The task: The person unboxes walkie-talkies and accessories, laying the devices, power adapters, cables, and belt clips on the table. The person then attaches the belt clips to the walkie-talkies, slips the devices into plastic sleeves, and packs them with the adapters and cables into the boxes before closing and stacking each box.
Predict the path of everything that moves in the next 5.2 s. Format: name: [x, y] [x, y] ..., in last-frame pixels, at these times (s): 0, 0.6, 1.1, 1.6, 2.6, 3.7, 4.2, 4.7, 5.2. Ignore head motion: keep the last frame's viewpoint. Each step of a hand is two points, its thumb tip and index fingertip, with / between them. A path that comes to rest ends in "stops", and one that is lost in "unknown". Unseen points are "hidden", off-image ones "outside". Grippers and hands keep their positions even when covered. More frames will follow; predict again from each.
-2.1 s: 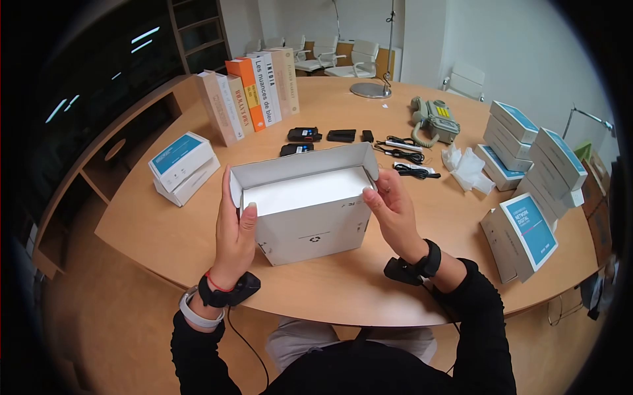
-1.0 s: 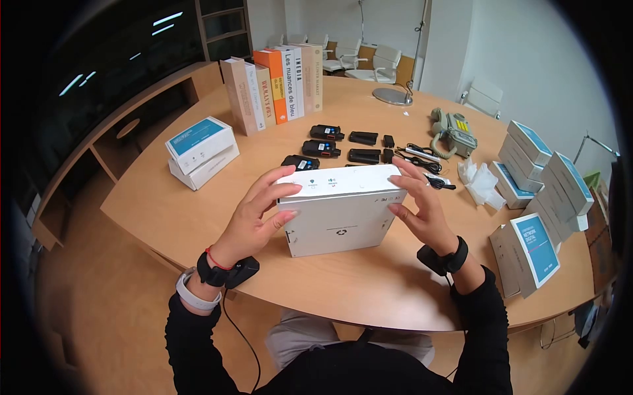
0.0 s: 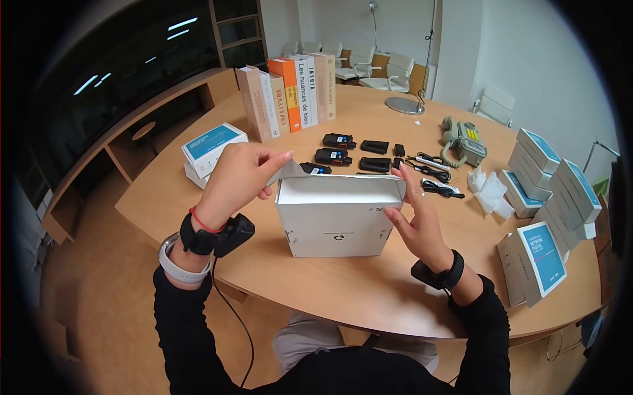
white and blue walkie-talkie box: [338, 213] [340, 209] [340, 209] [342, 211] [555, 242] [541, 249] stops
left hand: [289, 155]/[276, 173] [278, 169]/[285, 163] [281, 190]/[286, 176] [287, 219]/[293, 194] [298, 272]/[302, 265] [288, 265]/[292, 257] stops
right hand: [385, 210]/[400, 164] [381, 210]/[402, 157] [382, 207]/[390, 173] [385, 219]/[390, 192] [563, 278]/[575, 261] [417, 369]/[418, 368] [417, 368]/[418, 367] [417, 365]/[418, 363] [416, 361]/[417, 357]

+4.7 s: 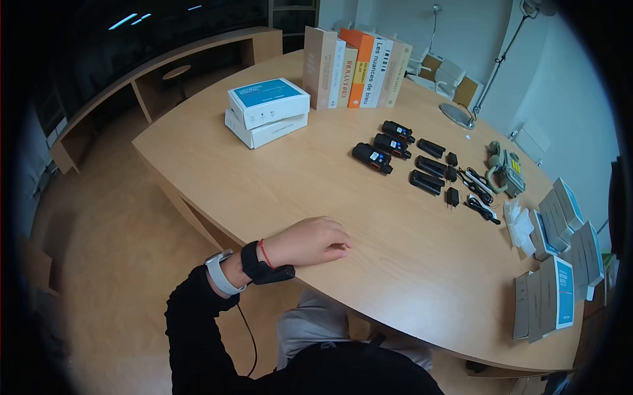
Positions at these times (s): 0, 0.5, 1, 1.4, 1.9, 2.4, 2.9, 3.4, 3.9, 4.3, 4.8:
right hand: [418, 374]/[419, 371] [419, 369]/[420, 366] [418, 370]/[419, 366] [424, 362]/[424, 357] [429, 358]/[429, 353] [433, 360]/[434, 354] [435, 363]/[436, 356] [438, 366]/[439, 358] [443, 365]/[445, 356] [445, 364]/[447, 355] [448, 370]/[450, 359]

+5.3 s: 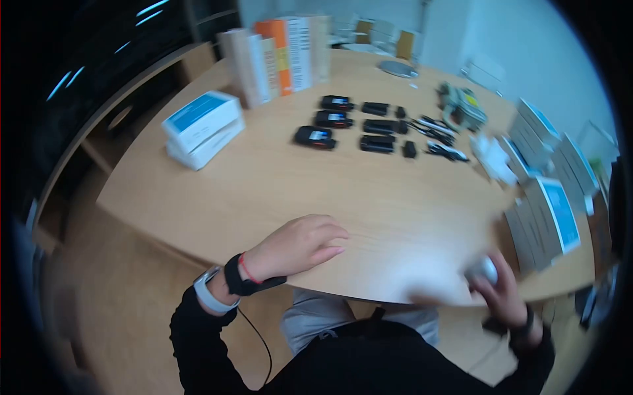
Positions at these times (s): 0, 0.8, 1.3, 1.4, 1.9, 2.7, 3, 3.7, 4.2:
white earbud case: [482, 271] [370, 224] [382, 213] [372, 226] [362, 235] [354, 240] [353, 243] [343, 243] [342, 247]
white earbud case lid: hidden [373, 219] [387, 205] [376, 218] [372, 222] [375, 213] stops
white earbud: hidden hidden hidden hidden [372, 232] [363, 237] [363, 242] hidden hidden
left hand: [341, 255]/[347, 242] [371, 233]/[375, 207] [376, 230]/[382, 199] [378, 235]/[380, 207] [364, 245]/[379, 216] [356, 248]/[363, 225] [359, 251]/[365, 227] [347, 252]/[351, 232] [347, 256]/[351, 236]
right hand: [471, 280]/[472, 263] [372, 230]/[373, 213] [382, 219]/[377, 198] [379, 229]/[375, 209] [377, 228]/[373, 219] [383, 231]/[383, 221] [375, 252]/[369, 243] unknown

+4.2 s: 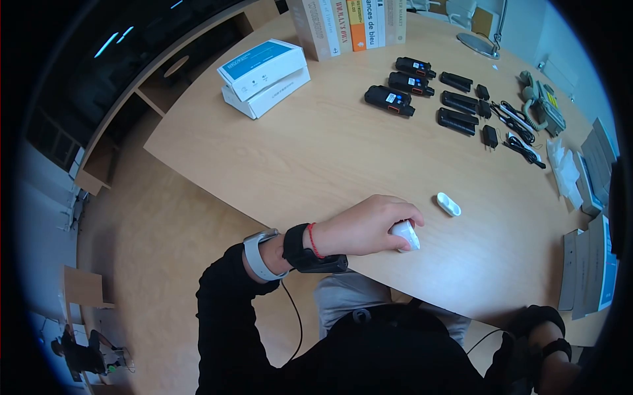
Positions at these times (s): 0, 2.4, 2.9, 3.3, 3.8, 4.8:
white earbud case: [405, 235] [430, 221] [422, 228] [419, 224] [414, 226] [428, 224]
white earbud case lid: [448, 204] [448, 204] [448, 204] [448, 206] [447, 208] [434, 216]
left hand: [408, 247]/[419, 225] [347, 341]/[356, 339] [404, 227]/[406, 214] [409, 239]/[414, 210] [408, 237]/[410, 216] [424, 230]/[426, 198]

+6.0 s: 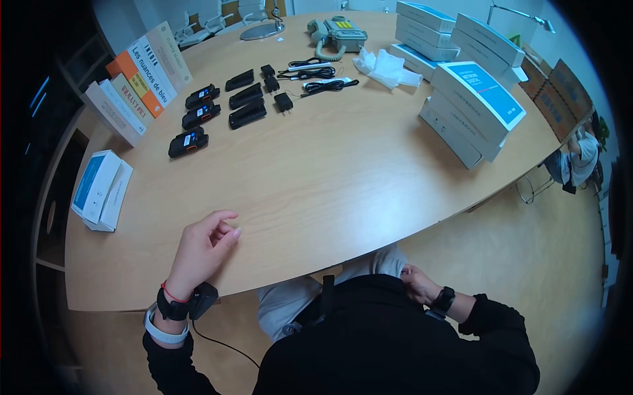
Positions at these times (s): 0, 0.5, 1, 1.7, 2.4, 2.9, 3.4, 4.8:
left hand: [236, 233]/[234, 218] [226, 236]/[225, 222] [222, 239]/[220, 224] [220, 242]/[219, 229] [223, 245]/[223, 232] [227, 240]/[228, 226] [227, 240]/[229, 228] [206, 248]/[208, 232]
right hand: [397, 279]/[398, 273] [385, 279]/[386, 277] [403, 286]/[403, 286] [386, 271]/[386, 270] [395, 287]/[390, 283] [377, 287]/[369, 269] unknown

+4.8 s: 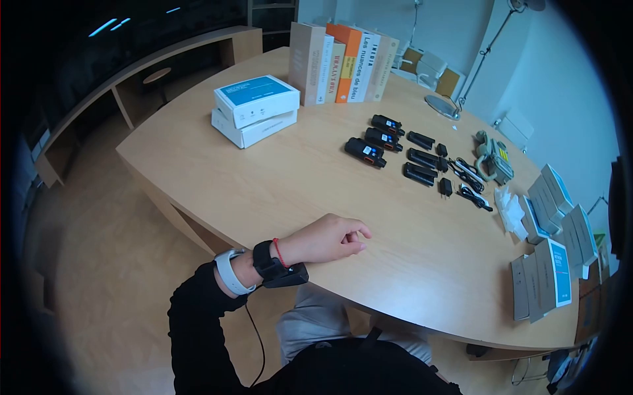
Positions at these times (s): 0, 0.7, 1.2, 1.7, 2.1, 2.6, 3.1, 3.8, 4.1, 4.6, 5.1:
white and blue walkie-talkie box: [257, 100] [257, 100] [257, 100] [257, 100] [258, 98] [257, 97] [260, 106] [262, 116] [329, 178] [406, 240] [417, 226]
left hand: [362, 249]/[366, 238] [354, 251]/[358, 240] [348, 248]/[354, 237] [325, 219]/[326, 210] [260, 128]/[263, 100] [264, 122]/[260, 93] [270, 128]/[275, 98] [259, 151]/[269, 117] [317, 226]/[343, 176] [401, 290]/[430, 266] [417, 242]/[423, 237]

